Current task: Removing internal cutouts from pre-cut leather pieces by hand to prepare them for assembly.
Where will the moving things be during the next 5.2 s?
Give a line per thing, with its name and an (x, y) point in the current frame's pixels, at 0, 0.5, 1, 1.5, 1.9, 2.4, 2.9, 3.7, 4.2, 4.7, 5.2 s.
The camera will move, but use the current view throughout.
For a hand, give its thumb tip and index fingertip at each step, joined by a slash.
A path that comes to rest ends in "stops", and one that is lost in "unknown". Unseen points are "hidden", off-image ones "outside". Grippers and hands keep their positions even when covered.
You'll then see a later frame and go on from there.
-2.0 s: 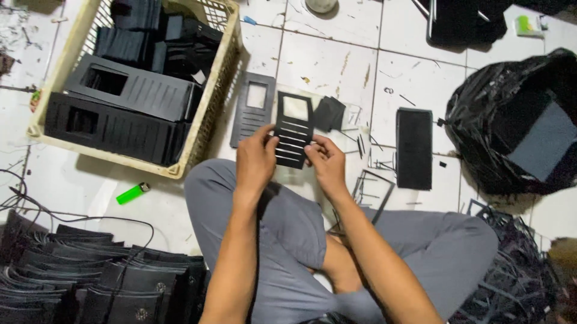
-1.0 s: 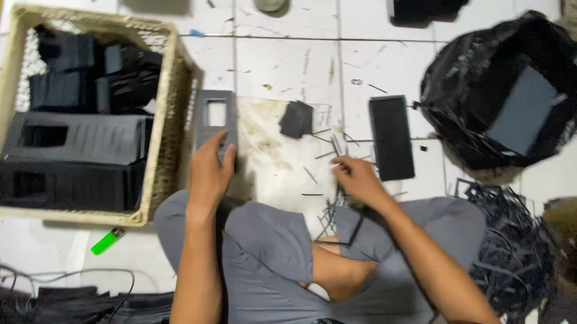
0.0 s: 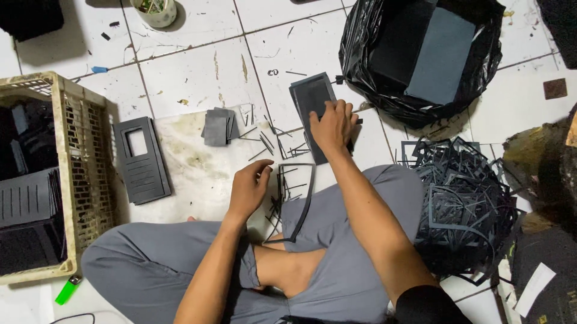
black slotted leather panel with window: (316, 115) (316, 115) (316, 115) (316, 115) (316, 115) (316, 115) (321, 126) (319, 125) (254, 184) (262, 211) (267, 213)
small black leather rectangle: (315, 97) (313, 93) (265, 135) (238, 165) (216, 123) stops
thin black leather edge trim: hidden hidden hidden hidden hidden hidden hidden hidden hidden (252, 190) (265, 181)
left hand: (266, 168)/(272, 163) (263, 166)/(270, 161) (243, 151)/(246, 140) (212, 150)/(230, 143) (168, 158)/(177, 152) (260, 164)/(265, 161) (266, 169)/(271, 167) (264, 174)/(267, 169) (210, 157)/(245, 153) (264, 174)/(265, 174) (271, 190)/(269, 197)
right hand: (312, 114)/(326, 106) (310, 110)/(315, 98) (274, 141)/(267, 131) (235, 181)/(221, 149) (212, 153)/(203, 108) (330, 158)/(335, 145) (322, 156)/(346, 135) (325, 148)/(340, 134) (264, 206)/(272, 194) (274, 171)/(271, 169) (278, 162)/(277, 151)

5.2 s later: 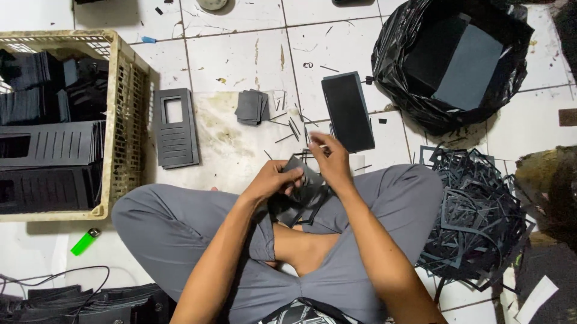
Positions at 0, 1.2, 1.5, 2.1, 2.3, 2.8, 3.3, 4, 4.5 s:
black slotted leather panel with window: (296, 191) (323, 178) (287, 154) (282, 147) (299, 157) (290, 152) (300, 153) (300, 156) (302, 158)
thin black leather edge trim: (312, 148) (328, 139) stops
left hand: (301, 171)/(298, 178) (314, 173)/(308, 173) (273, 137)/(274, 147) (258, 135)/(267, 137) (285, 145)/(294, 143) (272, 143)/(279, 144) (289, 150)/(287, 144) (298, 155)/(295, 151) (297, 152)/(296, 156)
right hand: (310, 146)/(310, 136) (339, 135)/(329, 135) (295, 168)/(300, 177) (308, 153)/(310, 138) (300, 153)/(307, 139) (341, 139)/(335, 137) (305, 154)/(309, 141) (304, 155)/(306, 159) (303, 156)/(301, 156)

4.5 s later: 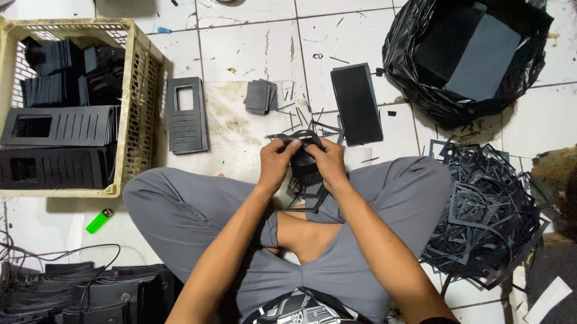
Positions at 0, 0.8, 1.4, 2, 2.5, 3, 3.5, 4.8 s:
black slotted leather panel with window: (303, 146) (298, 140) (299, 141) (299, 141) (296, 137) (294, 138) (293, 137) (293, 133)
left hand: (300, 143)/(299, 146) (302, 144)/(298, 144) (295, 136)/(293, 139) (306, 147)/(302, 147) (296, 138)/(292, 137) (304, 145)/(299, 146) (299, 143)/(295, 146) (295, 141)/(290, 144)
right hand: (307, 147)/(305, 147) (308, 144)/(306, 142) (309, 145)/(306, 141) (309, 147)/(308, 145) (310, 144)/(308, 142) (306, 144)/(306, 144) (309, 144)/(307, 142) (313, 145)/(312, 136)

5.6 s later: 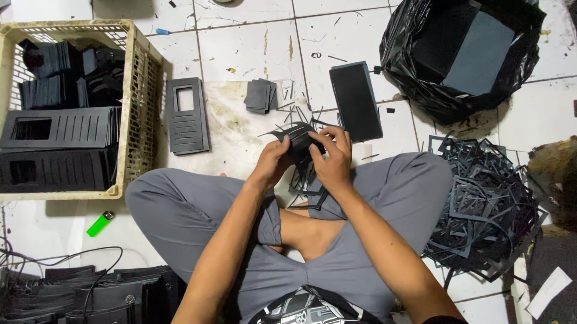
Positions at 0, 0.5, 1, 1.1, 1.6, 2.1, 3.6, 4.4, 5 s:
left hand: (287, 136)/(295, 149) (301, 154)/(303, 146) (297, 155)/(305, 140) (295, 154)/(302, 139) (291, 142)/(290, 130) (287, 138)/(291, 132) (292, 141)/(290, 141) (294, 139)/(290, 136) (290, 138)/(286, 133)
right hand: (310, 144)/(308, 132) (310, 144)/(308, 137) (310, 145)/(309, 144) (315, 143)/(313, 143) (315, 142)/(315, 133) (313, 141)/(314, 144) (307, 144)/(304, 142) (310, 149)/(306, 144) (336, 139)/(332, 136)

